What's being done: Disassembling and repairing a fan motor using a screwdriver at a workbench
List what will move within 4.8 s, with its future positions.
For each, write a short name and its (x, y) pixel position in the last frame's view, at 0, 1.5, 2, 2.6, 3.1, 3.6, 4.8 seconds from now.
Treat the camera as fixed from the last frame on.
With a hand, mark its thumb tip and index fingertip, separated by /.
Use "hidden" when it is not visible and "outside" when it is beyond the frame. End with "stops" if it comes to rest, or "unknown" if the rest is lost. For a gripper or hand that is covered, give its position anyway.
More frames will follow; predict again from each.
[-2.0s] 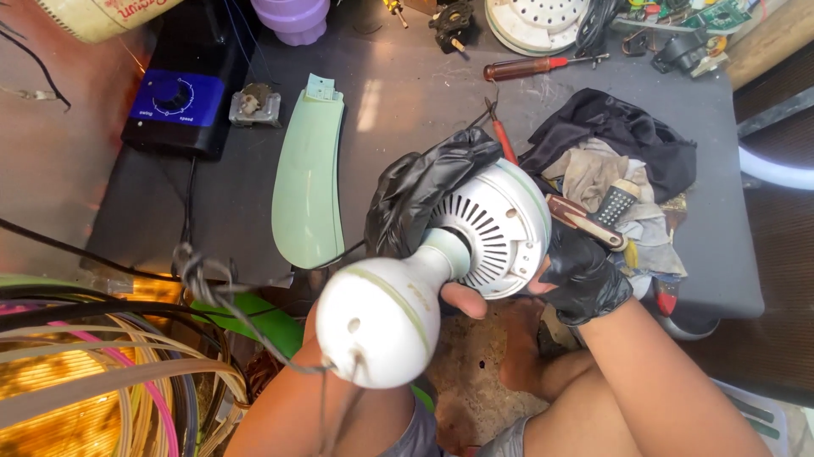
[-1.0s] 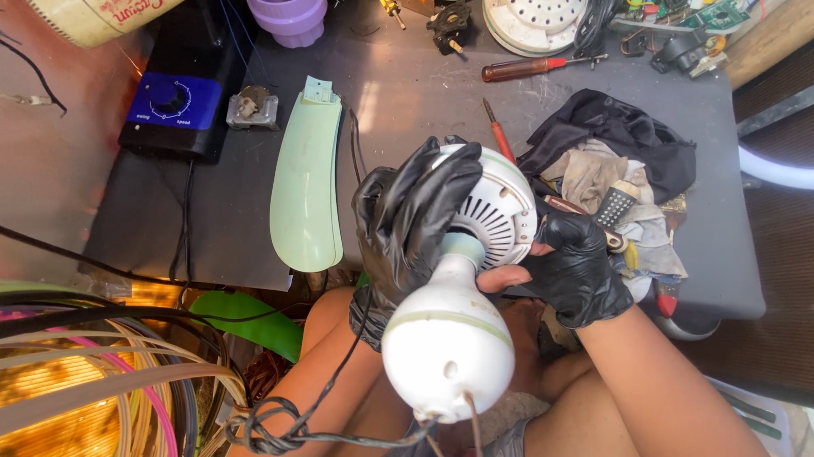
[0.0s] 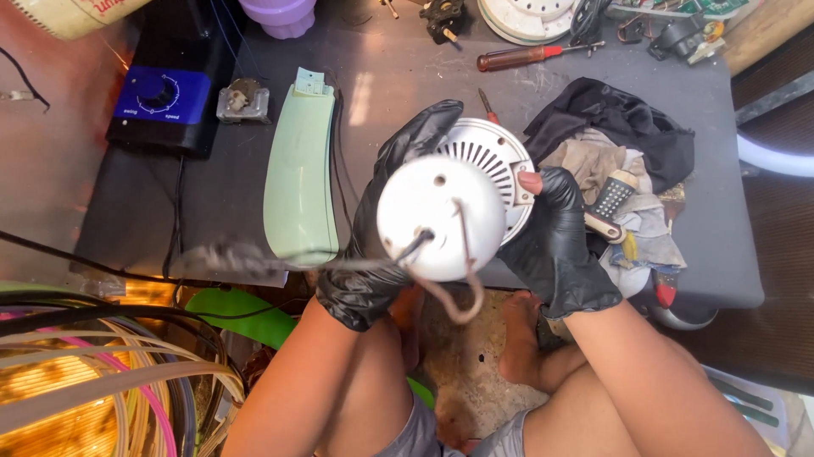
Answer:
white fan motor with bulb-shaped stem and cord: (460, 201) (476, 241) (457, 239) (409, 209) (396, 203) (412, 194) (426, 201)
thin blue-handled brush: hidden hidden hidden (518, 173) (522, 137) (478, 181) (486, 190)
left hand: (453, 238)/(445, 132) (433, 160)/(429, 137) (473, 212)/(446, 138) (416, 159)/(384, 126) (398, 151)/(369, 123) (407, 156)/(358, 114) (428, 171)/(375, 131)
right hand: (507, 167)/(474, 140) (531, 200)/(504, 172) (512, 196)/(495, 180) (517, 216)/(542, 171) (537, 194)/(557, 171) (517, 221)/(512, 191) (510, 232)/(502, 221)

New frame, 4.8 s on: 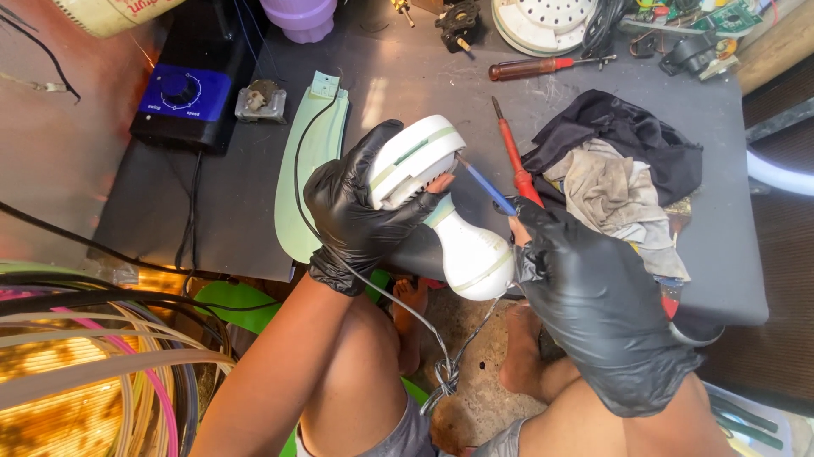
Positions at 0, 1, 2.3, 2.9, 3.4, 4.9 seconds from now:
white fan motor with bulb-shaped stem and cord: (435, 201) (440, 197) (447, 188) (446, 188) (447, 201) (451, 201)
thin blue-handled brush: (493, 193) (494, 193) (484, 170) (486, 171) (485, 181) (488, 175)
left hand: (438, 172)/(389, 131) (452, 164)/(402, 127) (459, 161)/(422, 122) (459, 164)/(420, 124) (457, 176)/(416, 137) (458, 183)/(415, 138)
right hand: (515, 234)/(508, 224) (512, 227)/(508, 196) (482, 190)/(472, 174) (479, 180)/(472, 174) (502, 207)/(485, 188) (486, 196)/(494, 174)

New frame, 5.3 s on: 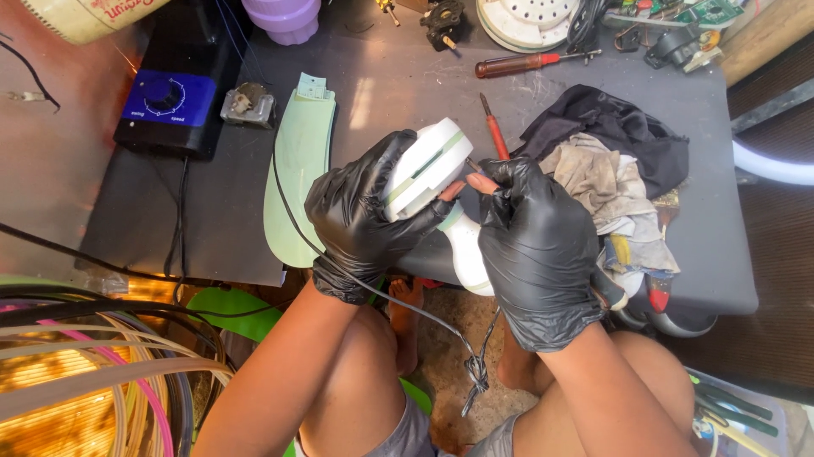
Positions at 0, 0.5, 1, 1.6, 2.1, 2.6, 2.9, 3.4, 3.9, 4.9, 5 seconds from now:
white fan motor with bulb-shaped stem and cord: (441, 198) (442, 201) (440, 192) (439, 187) (435, 200) (429, 203) (430, 196) (433, 193) (433, 185) (426, 191) (422, 196)
thin blue-handled brush: (478, 170) (479, 172) (481, 169) (484, 170) (483, 185) (476, 186) (478, 180) (480, 175) (472, 165) (490, 160) (503, 152)
T-shaped screwdriver with black dotted grip: (608, 287) (612, 290) hidden hidden (570, 306) (526, 325) (558, 297) (615, 247) (609, 262) (618, 289) (624, 287)
left hand: (449, 183)/(404, 138) (450, 189)/(401, 142) (449, 173)/(406, 130) (448, 157)/(405, 122) (442, 177)/(386, 132) (440, 178)/(390, 135) (439, 171)/(387, 133) (442, 164)/(395, 129) (445, 158)/(392, 126) (423, 159)/(368, 116) (413, 163)/(363, 118)
right hand: (477, 185)/(488, 177) (482, 188)/(494, 174) (465, 196)/(473, 164) (514, 208)/(487, 182) (496, 195)/(489, 214) (487, 212)/(465, 202) (500, 212)/(478, 186) (501, 201)/(485, 186) (501, 199)/(475, 164) (500, 177)/(507, 166) (519, 181)/(511, 158)

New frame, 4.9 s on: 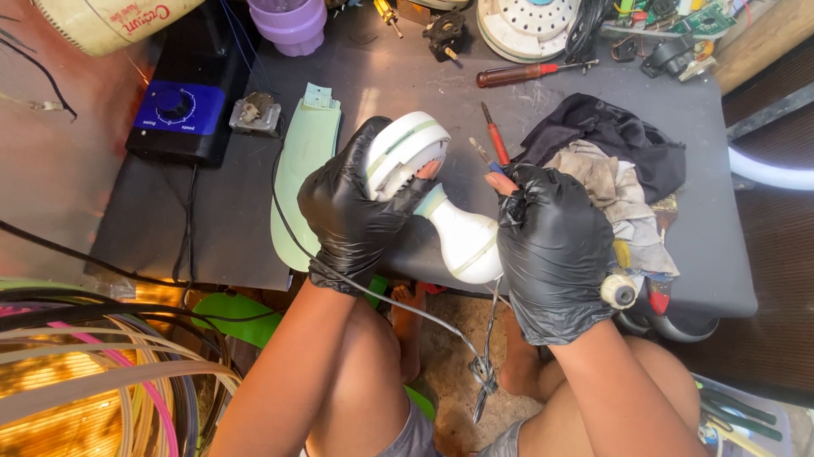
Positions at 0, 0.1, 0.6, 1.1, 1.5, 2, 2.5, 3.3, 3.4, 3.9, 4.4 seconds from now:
white fan motor with bulb-shaped stem and cord: (430, 196) (426, 200) (405, 210) (415, 217) (412, 211) (409, 210) (389, 196) (400, 188) (412, 200) (422, 207) (407, 213)
thin blue-handled brush: (492, 165) (505, 157) (512, 162) (524, 179) (518, 162) (559, 116) (596, 105) (489, 171) (506, 166) (526, 173) (494, 197)
T-shaped screwdriver with black dotted grip: (618, 288) (624, 286) (562, 253) (497, 219) (494, 213) (509, 198) (505, 181) (493, 151) stops
left hand: (427, 164)/(374, 123) (417, 168)/(369, 125) (397, 157)/(385, 128) (404, 168)/(380, 127) (402, 162)/(376, 126) (403, 158)/(372, 126) (382, 148)/(362, 129) (410, 164)/(409, 150) (417, 167)/(418, 153) (407, 174)/(393, 136) (391, 180)/(376, 147)
right hand: (502, 182)/(508, 171) (520, 184)/(513, 162) (528, 179)/(527, 167) (542, 161)/(518, 178) (499, 175)/(499, 170) (527, 142)/(527, 145) (557, 112)/(533, 110) (468, 205)/(467, 198) (480, 205)/(482, 187) (539, 193)/(536, 157) (516, 224)/(511, 203)

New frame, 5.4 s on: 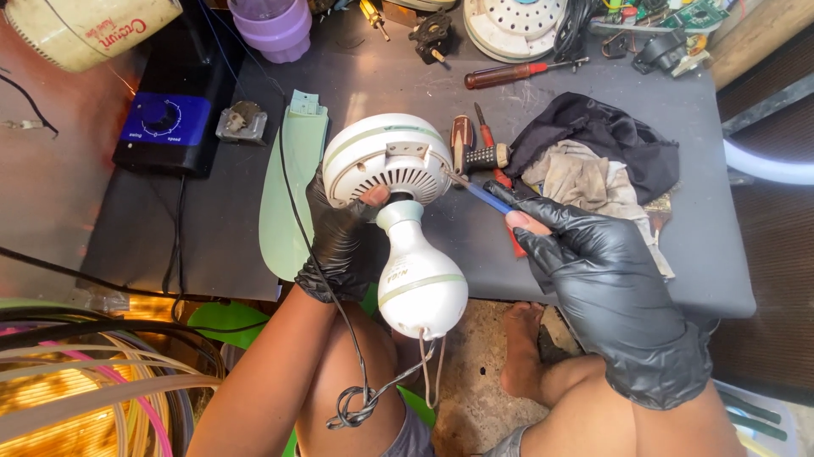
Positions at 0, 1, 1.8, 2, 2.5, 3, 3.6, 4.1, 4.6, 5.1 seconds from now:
white fan motor with bulb-shaped stem and cord: (401, 216) (397, 216) (408, 200) (411, 205) (430, 218) (445, 210) (408, 178) stops
thin blue-handled brush: (493, 202) (481, 200) (501, 191) (501, 198) (504, 188) (522, 169) (444, 211) (472, 189) (451, 200) (470, 185)
left hand: (386, 187)/(371, 148) (383, 185)/(368, 147) (405, 197)/(376, 148) (408, 201)/(380, 155) (437, 205)/(398, 146) (425, 222)/(417, 168) (390, 172)/(363, 128) (407, 177)/(364, 141) stops
right hand: (517, 223)/(502, 216) (501, 229)/(495, 191) (530, 207)/(516, 220) (518, 212)/(516, 182) (529, 214)/(520, 184) (541, 198)/(537, 205) (480, 215)/(469, 222) (484, 206)/(471, 218) (468, 197)/(465, 213) (477, 199)/(469, 214)

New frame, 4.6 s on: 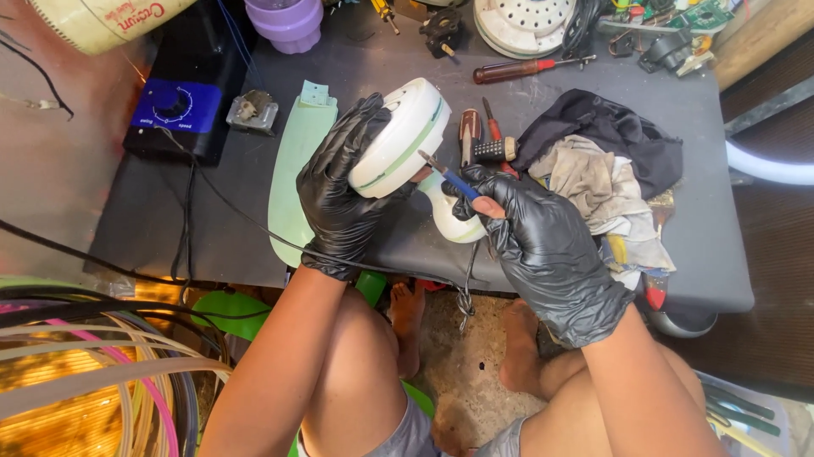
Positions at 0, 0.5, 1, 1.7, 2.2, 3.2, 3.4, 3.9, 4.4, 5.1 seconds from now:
white fan motor with bulb-shaped stem and cord: (416, 161) (415, 162) (412, 161) (428, 183) (392, 195) (429, 203) (423, 203) (428, 209) (426, 207) (413, 221)
thin blue-handled brush: (460, 185) (478, 172) (459, 178) (486, 167) (499, 173) (487, 188) (477, 185) (480, 183) (476, 182) (481, 238)
left hand: (412, 165)/(374, 128) (410, 164)/(369, 126) (412, 163)/(368, 125) (438, 177)/(395, 120) (375, 159)/(372, 135) (424, 184)/(387, 127) (432, 183)/(377, 126) (431, 203)/(387, 142) (436, 202)/(390, 144) (418, 198)/(376, 134)
right hand: (477, 182)/(473, 199) (485, 185)/(476, 201) (477, 185)/(472, 191) (502, 175)/(496, 206) (513, 191)/(514, 194) (501, 215)/(487, 205) (485, 205)/(485, 198) (492, 209)/(483, 190) (472, 201)/(470, 183) (479, 233)/(480, 246)

